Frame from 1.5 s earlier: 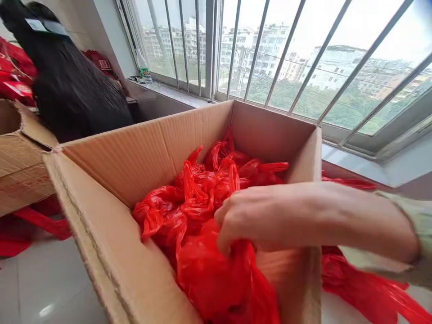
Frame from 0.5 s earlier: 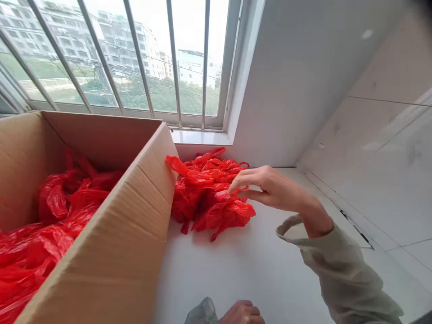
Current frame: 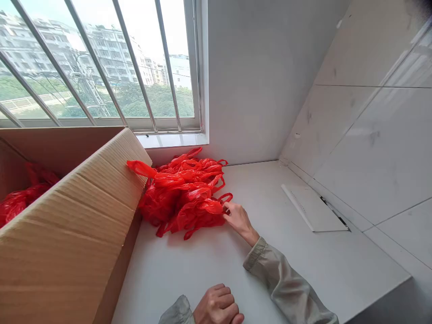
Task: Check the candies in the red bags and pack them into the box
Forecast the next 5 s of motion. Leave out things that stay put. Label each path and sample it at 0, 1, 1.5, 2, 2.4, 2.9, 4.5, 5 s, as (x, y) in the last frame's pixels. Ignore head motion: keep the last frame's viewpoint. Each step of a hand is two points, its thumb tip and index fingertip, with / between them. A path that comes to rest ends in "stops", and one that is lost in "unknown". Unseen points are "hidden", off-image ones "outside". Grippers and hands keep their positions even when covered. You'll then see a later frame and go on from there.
red plastic bag of candies: (209, 212) (238, 220) (252, 217) (243, 235) (238, 235) (238, 236) (241, 254) (241, 258)
left hand: (238, 316)/outside (208, 209)/(208, 204) (212, 224)/(218, 215) (233, 231)/(240, 223) (211, 233)/(208, 232) (221, 229)/(223, 234) unknown
right hand: (225, 215)/(221, 214) (248, 218)/(243, 215) (257, 209)/(255, 207) (249, 231)/(241, 218) (267, 225)/(268, 225) (258, 219)/(256, 221) (260, 255)/(253, 233) (276, 264)/(257, 248)

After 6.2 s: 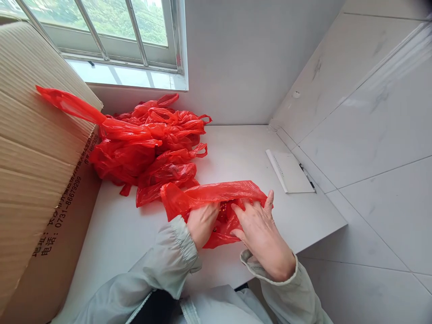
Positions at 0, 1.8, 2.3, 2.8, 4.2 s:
red plastic bag of candies: (219, 207) (208, 207) (208, 206) (206, 204) (222, 206)
right hand: (234, 229)/(235, 212) (224, 209)/(225, 216) (226, 210)/(227, 217) (222, 211)/(224, 217) (242, 226)/(239, 222)

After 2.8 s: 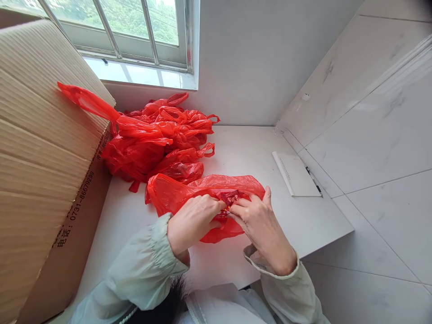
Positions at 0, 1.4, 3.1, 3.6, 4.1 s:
red plastic bag of candies: (215, 203) (229, 206) (223, 211) (220, 211) (218, 207)
left hand: (218, 218)/(220, 219) (229, 201)/(237, 197) (231, 209)/(235, 207) (231, 207)/(233, 200) (231, 202)/(225, 210)
right hand: (230, 210)/(231, 217) (250, 226)/(247, 223) (250, 231)/(244, 227) (249, 230)/(244, 224) (248, 236)/(243, 225)

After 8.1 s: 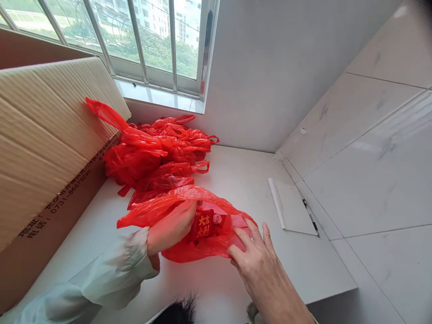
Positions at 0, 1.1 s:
red plastic bag of candies: (199, 226) (174, 222)
right hand: (241, 247)/(236, 258) (267, 224)/(251, 216)

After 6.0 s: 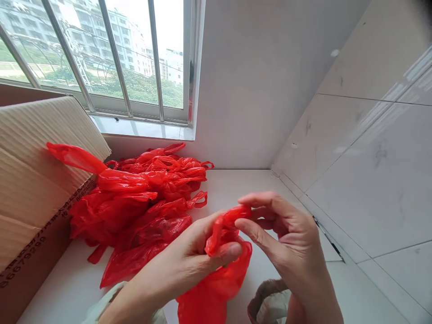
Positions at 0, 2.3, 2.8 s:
red plastic bag of candies: (217, 274) (229, 273) (211, 261)
right hand: (239, 223)/(240, 207) (241, 245)/(236, 215) (235, 292)/(226, 287)

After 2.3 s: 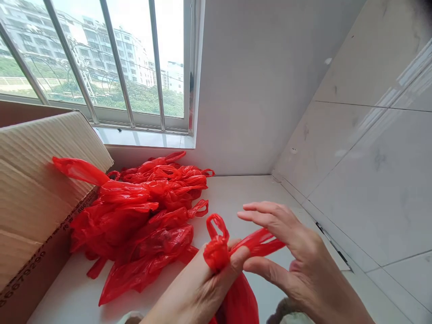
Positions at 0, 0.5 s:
red plastic bag of candies: (233, 288) (214, 275)
left hand: (248, 253)/(255, 261) (248, 256)/(246, 247)
right hand: (245, 258)/(238, 226) (240, 309)/(230, 303)

